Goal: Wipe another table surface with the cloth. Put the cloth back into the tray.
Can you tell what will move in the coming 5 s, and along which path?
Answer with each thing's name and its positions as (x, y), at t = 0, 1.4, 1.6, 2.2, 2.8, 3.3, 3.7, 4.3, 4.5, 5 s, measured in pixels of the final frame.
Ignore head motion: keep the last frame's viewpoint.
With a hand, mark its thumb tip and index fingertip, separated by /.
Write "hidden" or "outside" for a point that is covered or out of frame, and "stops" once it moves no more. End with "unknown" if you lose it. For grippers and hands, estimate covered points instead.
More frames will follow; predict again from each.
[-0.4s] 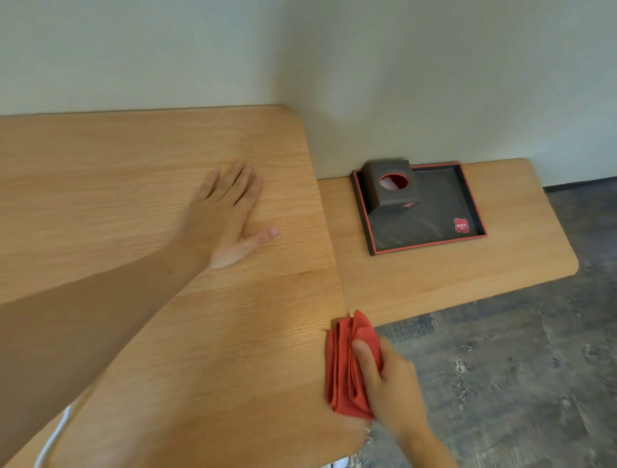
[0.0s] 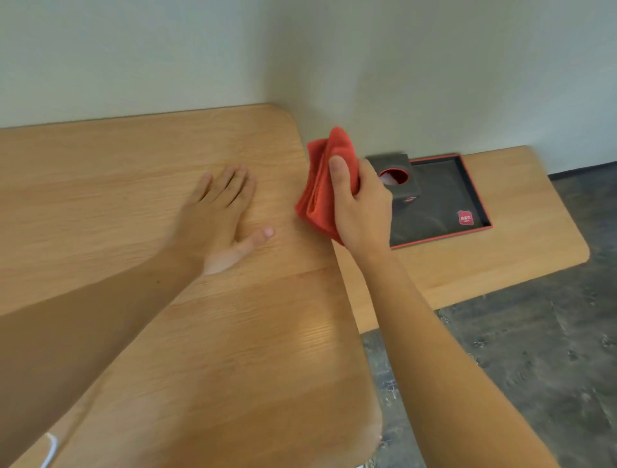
red cleaning cloth: (326, 183) (342, 316) (350, 344) (381, 331) (388, 411) outside outside (585, 200) (526, 192) (451, 172)
left hand: (272, 225)/(251, 174) (269, 229)/(250, 179) (270, 232)/(249, 182) (249, 223)/(245, 207) (380, 382)/(380, 339) outside outside (602, 170)/(553, 196) (521, 196)/(508, 195) (464, 188)/(448, 168)
right hand: (338, 157)/(333, 172) (342, 322)/(349, 319) (351, 352)/(360, 350) (398, 320)/(380, 336) (483, 344)/(364, 373) outside outside (595, 197)/(577, 194) (540, 189)/(531, 188) (457, 184)/(450, 169)

